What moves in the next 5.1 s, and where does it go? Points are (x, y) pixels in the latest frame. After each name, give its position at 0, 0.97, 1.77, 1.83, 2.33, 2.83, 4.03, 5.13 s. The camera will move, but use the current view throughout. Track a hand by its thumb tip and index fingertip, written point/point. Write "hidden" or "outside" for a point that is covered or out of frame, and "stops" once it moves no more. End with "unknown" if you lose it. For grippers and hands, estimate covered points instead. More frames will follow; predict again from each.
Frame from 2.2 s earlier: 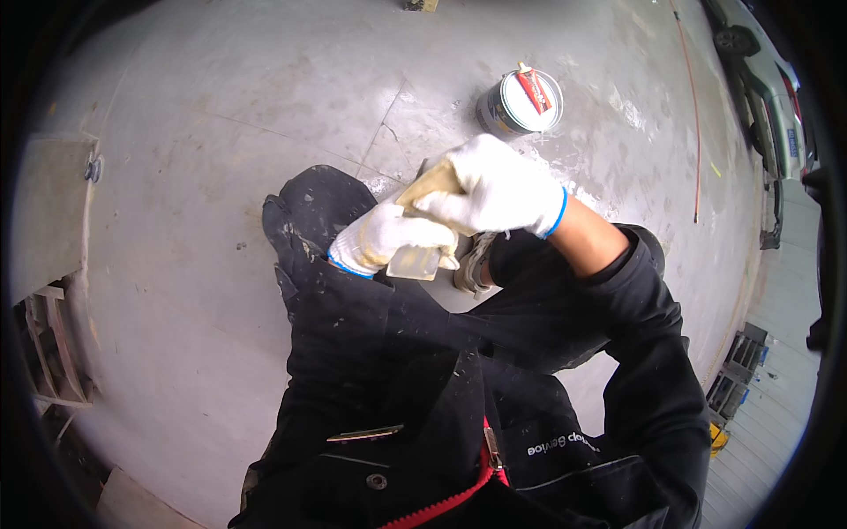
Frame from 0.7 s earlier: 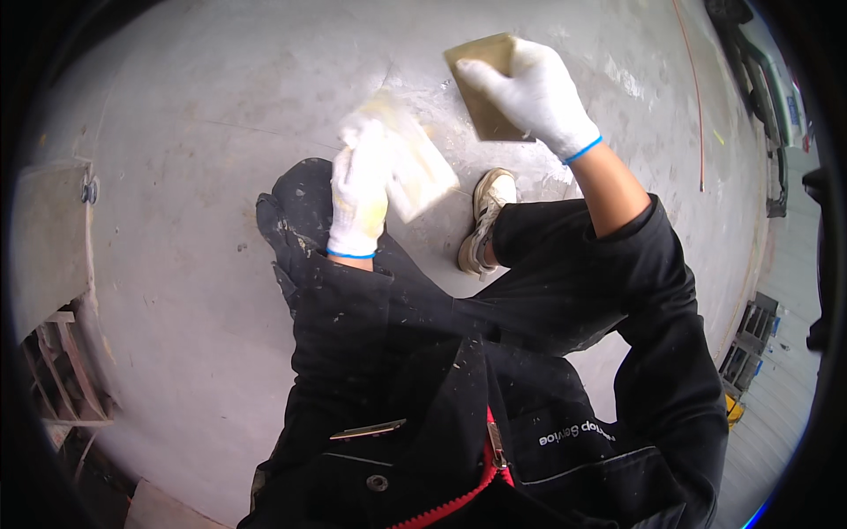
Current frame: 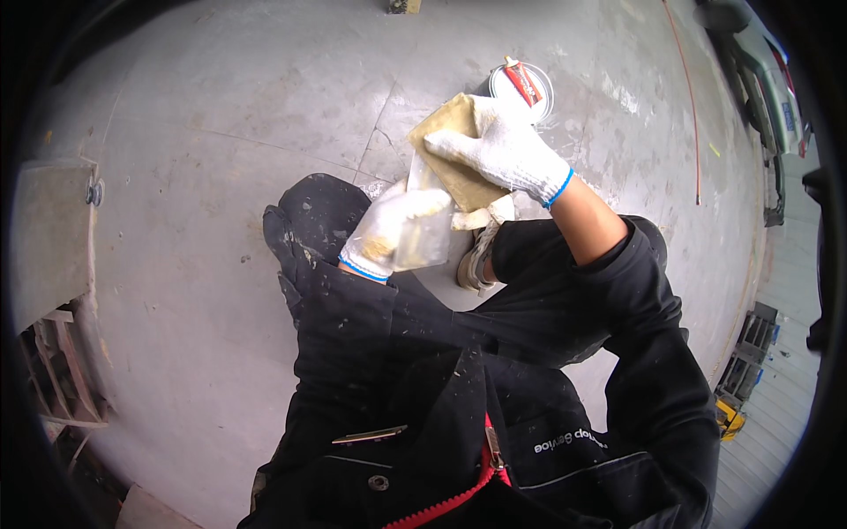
yellow plastic putty spreader: (458, 153) (454, 163) (467, 173) (465, 173) (463, 147) (433, 170) (253, 74) outside
metal scraper blade: (423, 222) (425, 218) (446, 246) (446, 246) (434, 196) (395, 139) (183, 84) hidden
left hand: (421, 184)/(449, 163) (453, 231)/(455, 183) (448, 187)/(436, 170) (448, 190)/(437, 176) (426, 155)/(417, 155) (388, 139)/(390, 153) (180, 88)/(182, 84) outside
right hand: (438, 131)/(448, 123) (414, 160)/(426, 156) (445, 143)/(455, 145) (443, 146)/(452, 150) (464, 107)/(455, 113) (432, 126)/(434, 134) (264, 30)/(250, 47) outside

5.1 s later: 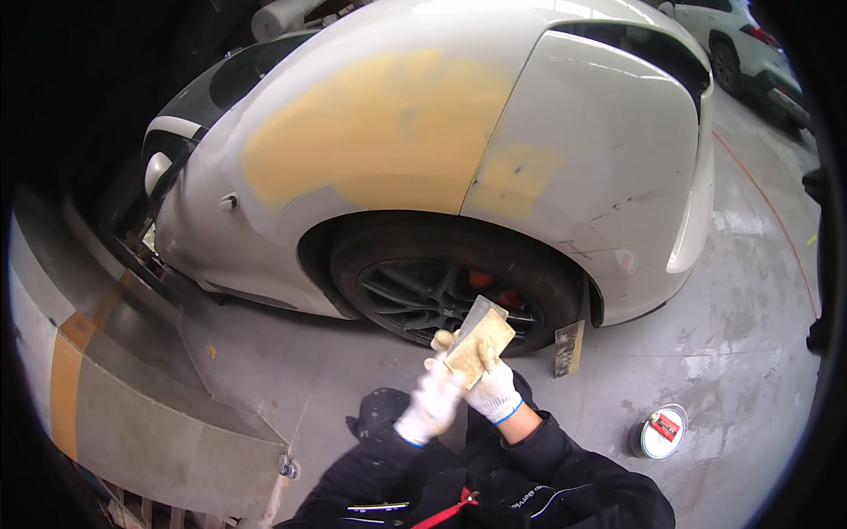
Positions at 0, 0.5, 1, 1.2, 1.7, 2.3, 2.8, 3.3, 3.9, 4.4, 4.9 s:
yellow plastic putty spreader: (479, 348) (481, 370) (463, 389) stops
metal scraper blade: (472, 321) (471, 356) (448, 385) stops
left hand: (460, 371)/(464, 348) (434, 398)/(438, 376) (449, 192)/(403, 107) (450, 190)/(405, 107) (446, 182)/(392, 102) (433, 171)/(363, 99) (442, 180)/(390, 107) (455, 188)/(409, 114) (555, 226)/(563, 153) (552, 186)/(523, 102) (526, 188)/(513, 120)
right hand: (492, 342)/(454, 334) (497, 377)/(481, 388) (481, 403)/(466, 410) (480, 403)/(464, 406) (476, 411)/(460, 413) (473, 426)/(462, 421) (474, 427)/(461, 423) (472, 427)/(461, 424) stops

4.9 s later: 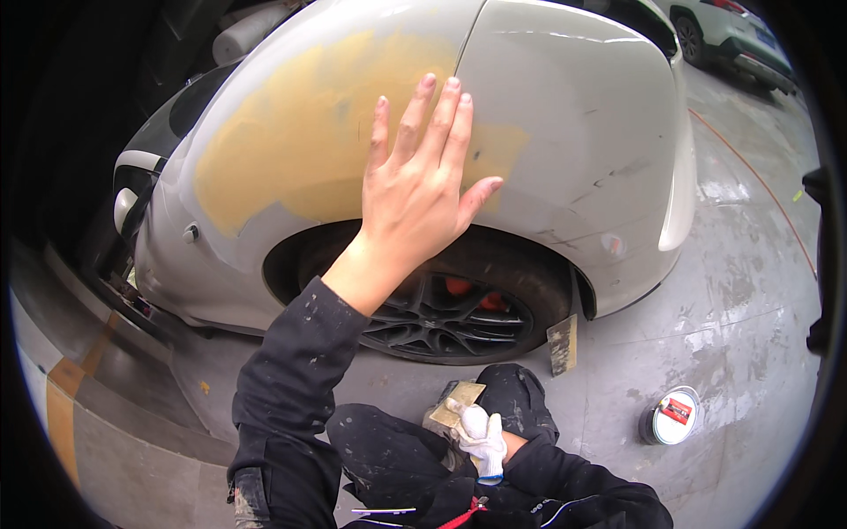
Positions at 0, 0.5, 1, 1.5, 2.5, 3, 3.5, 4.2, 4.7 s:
yellow plastic putty spreader: (458, 405) (459, 403) (461, 402) (460, 403) (461, 403) (459, 405) (459, 406) (471, 402) (493, 420)
metal scraper blade: (439, 402) (439, 402) (440, 402) (441, 401) (442, 401) (442, 401) (439, 407) (462, 391) (487, 402)
white work glove with blue cuff: (486, 448) (485, 446) (488, 443) (488, 443) (490, 446) (488, 446) (490, 447) (503, 451) (514, 462)
left hand: (491, 176)/(465, 99) (513, 175)/(503, 159) (608, 222)/(580, 99) (567, 134)/(485, 28) (617, 297)/(644, 227) (548, 196)/(510, 88) (545, 369)/(566, 312) (496, 478)/(498, 453) (492, 485)/(515, 472)
right hand: (470, 448)/(459, 443) (471, 449)/(461, 443) (473, 449)/(462, 442) (471, 448)/(459, 439) (473, 454)/(461, 446) (471, 454)/(461, 449) (472, 453)/(462, 451) (469, 429)/(464, 431) (482, 417)/(482, 418)

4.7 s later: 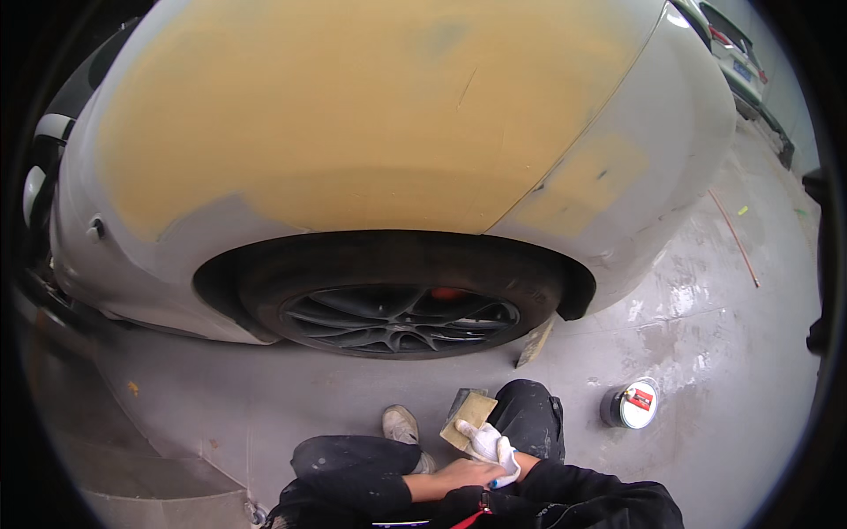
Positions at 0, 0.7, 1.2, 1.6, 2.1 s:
yellow plastic putty spreader: (468, 421) (498, 389) (728, 198) (667, 1) outside
metal scraper blade: (459, 402) (465, 390) (491, 404) stops
white work glove with blue cuff: (502, 462) (478, 433) stops
left hand: (486, 488)/(507, 473) (477, 407)/(462, 426) (493, 414)/(468, 425) stops
right hand: (458, 419)/(455, 418) (496, 399)/(491, 386) (719, 209)/(714, 186) outside outside

